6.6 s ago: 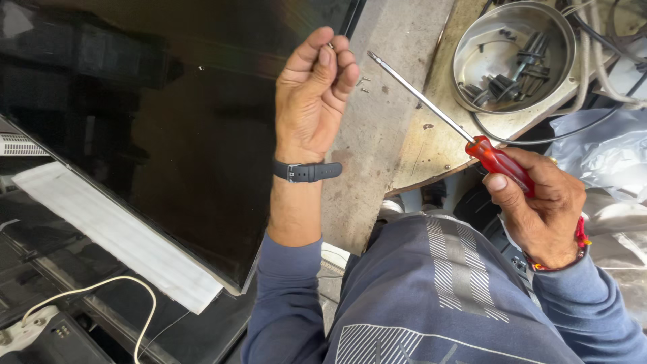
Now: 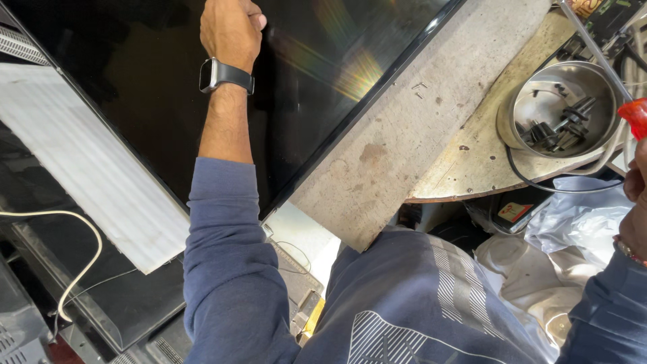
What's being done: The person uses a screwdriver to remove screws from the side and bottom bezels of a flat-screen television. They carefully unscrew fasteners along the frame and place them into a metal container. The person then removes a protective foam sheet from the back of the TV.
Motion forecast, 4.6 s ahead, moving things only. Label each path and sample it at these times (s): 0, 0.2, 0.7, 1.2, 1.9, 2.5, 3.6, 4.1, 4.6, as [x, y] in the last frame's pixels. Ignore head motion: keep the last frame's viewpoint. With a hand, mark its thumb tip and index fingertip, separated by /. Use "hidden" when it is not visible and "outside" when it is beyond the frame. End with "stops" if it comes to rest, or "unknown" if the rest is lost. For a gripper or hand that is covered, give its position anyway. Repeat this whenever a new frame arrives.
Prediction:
red-handled screwdriver: hidden [607, 101] [588, 166] [538, 194] [546, 196] [529, 202] [540, 210] [503, 210] [385, 203]
left hand: [251, 13]/[253, 18] [254, 7]/[255, 12] [397, 119]/[405, 100] [401, 101]/[390, 76] [404, 121]/[408, 124] [426, 96]/[420, 72] [425, 97]/[408, 100] [326, 134]/[322, 137] outside/[40, 134]

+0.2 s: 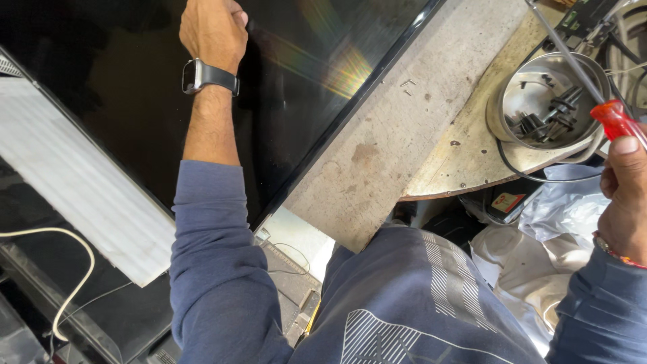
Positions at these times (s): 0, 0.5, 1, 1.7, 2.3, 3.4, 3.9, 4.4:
red-handled screwdriver: [592, 91] [577, 158] [529, 187] [538, 188] [522, 195] [532, 202] [496, 204] [379, 205]
left hand: [234, 11]/[235, 16] [386, 119]/[393, 100] [389, 100]/[376, 75] [393, 121]/[398, 123] [414, 93]/[407, 69] [413, 95]/[396, 98] [315, 141]/[312, 143] outside/[16, 156]
right hand: [626, 144]/[610, 143] [504, 197]/[507, 203] [470, 223]/[476, 229] [477, 220]/[481, 226] [469, 227]/[473, 234] [484, 229]/[486, 237] [453, 233]/[455, 237] [344, 228]/[353, 185]

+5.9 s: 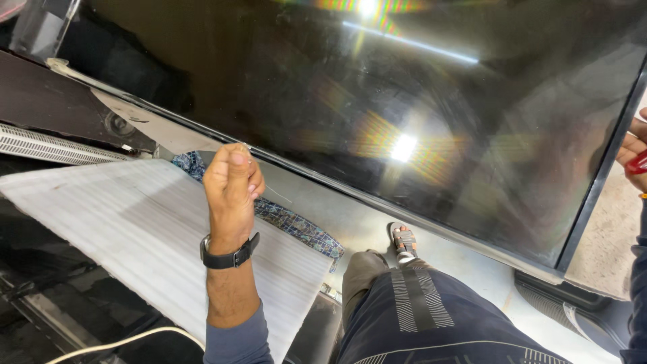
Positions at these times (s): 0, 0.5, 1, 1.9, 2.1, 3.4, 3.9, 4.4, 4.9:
red-handled screwdriver: [637, 164] hidden hidden [403, 320] [408, 324] [378, 294] [320, 262] [263, 224] [271, 221]
small metal screw: hidden hidden hidden [453, 259] [461, 268] [410, 234] [355, 209] [305, 177] [310, 178]
left hand: [239, 151]/[254, 159] [330, 44]/[316, 40] [328, 5]/[329, 12] [455, 251]/[455, 264] [460, 261]/[458, 273] [396, 219]/[399, 225] [352, 211]/[356, 217] [306, 192]/[311, 197] [306, 182]/[309, 186]

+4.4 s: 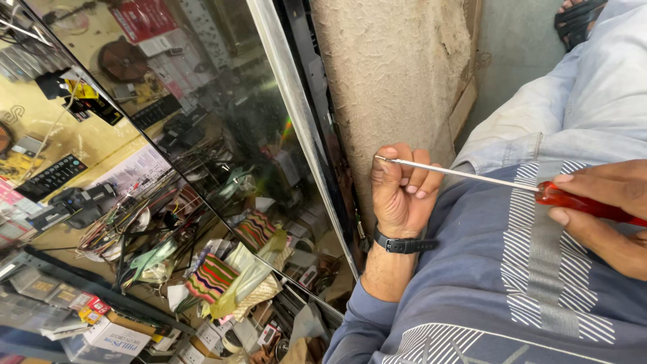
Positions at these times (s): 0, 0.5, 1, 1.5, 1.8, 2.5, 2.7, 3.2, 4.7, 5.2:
red-handled screwdriver: [518, 185] [496, 183] [488, 181] [512, 159] [527, 128] [589, 36] [589, 21] [507, 60] outside hidden
small metal screw: [380, 158] [368, 158] [370, 157] [383, 114] [381, 69] [316, 34] [310, 15] [280, 21] outside hidden
left hand: [385, 166]/[390, 156] [375, 163]/[381, 158] [376, 160]/[383, 154] [391, 117]/[401, 105] [396, 68]/[403, 45] outside unknown
right hand: [562, 215]/[570, 181] [529, 202]/[534, 176] [517, 198]/[519, 170] [540, 186]/[549, 149] [561, 163]/[577, 114] [646, 61]/outside [645, 53]/outside [554, 85]/[590, 20] outside unknown

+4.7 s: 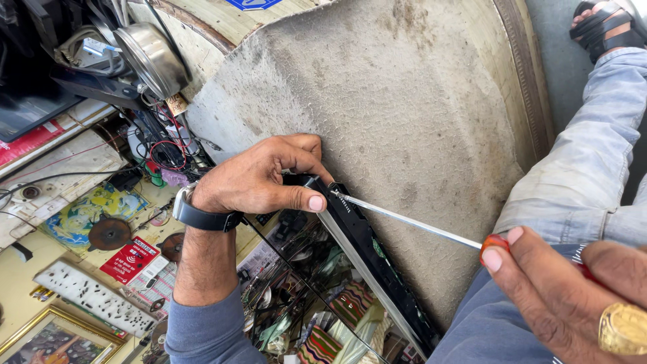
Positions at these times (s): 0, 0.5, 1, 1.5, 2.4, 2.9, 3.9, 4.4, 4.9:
red-handled screwdriver: [463, 241] [458, 213] [462, 204] [499, 198] [557, 156] [575, 187] [534, 232] [460, 325] outside
small metal screw: [336, 192] [335, 194] [368, 200] hidden hidden hidden hidden hidden hidden
small metal screw: hidden hidden hidden hidden hidden hidden [454, 320] outside outside
left hand: [322, 212]/[330, 187] [323, 211]/[331, 188] [341, 205]/[348, 183] [347, 196]/[348, 188] [335, 142]/[320, 153] [466, 283]/[476, 279] [454, 335]/[456, 310] outside outside
right hand: [557, 268]/[521, 254] [521, 246]/[487, 216] [527, 245]/[499, 192] [579, 252]/[543, 195] [576, 187]/[582, 159] [600, 206]/[593, 180] [596, 297]/[567, 235] [485, 353]/[452, 320] outside

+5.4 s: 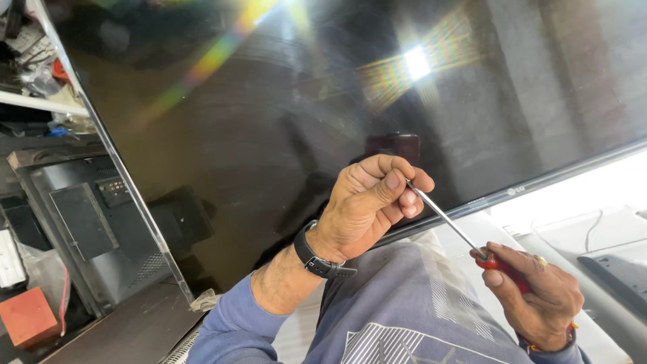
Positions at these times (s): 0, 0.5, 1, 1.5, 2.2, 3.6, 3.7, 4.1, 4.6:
red-handled screwdriver: [468, 242] [496, 265] [458, 295] [503, 327] outside [476, 275] [481, 269] [494, 265] [513, 272]
small metal screw: [408, 183] [477, 198] [492, 220] [543, 261] [562, 301] [505, 224] [517, 222] [540, 226] [558, 231]
left hand: [393, 172]/[408, 172] [465, 183]/[478, 187] [487, 202]/[497, 212] [540, 249]/[547, 254] [573, 301]/[583, 306] [500, 190]/[508, 178] [508, 194]/[521, 181] [514, 208]/[560, 196] [514, 210]/[564, 194]
right hand: [484, 268]/[499, 244] [507, 291]/[516, 267] [464, 321]/[475, 305] [495, 343]/[527, 345] outside [472, 292]/[481, 278] [474, 287]/[484, 273] [482, 285]/[496, 269] [499, 291]/[518, 277]

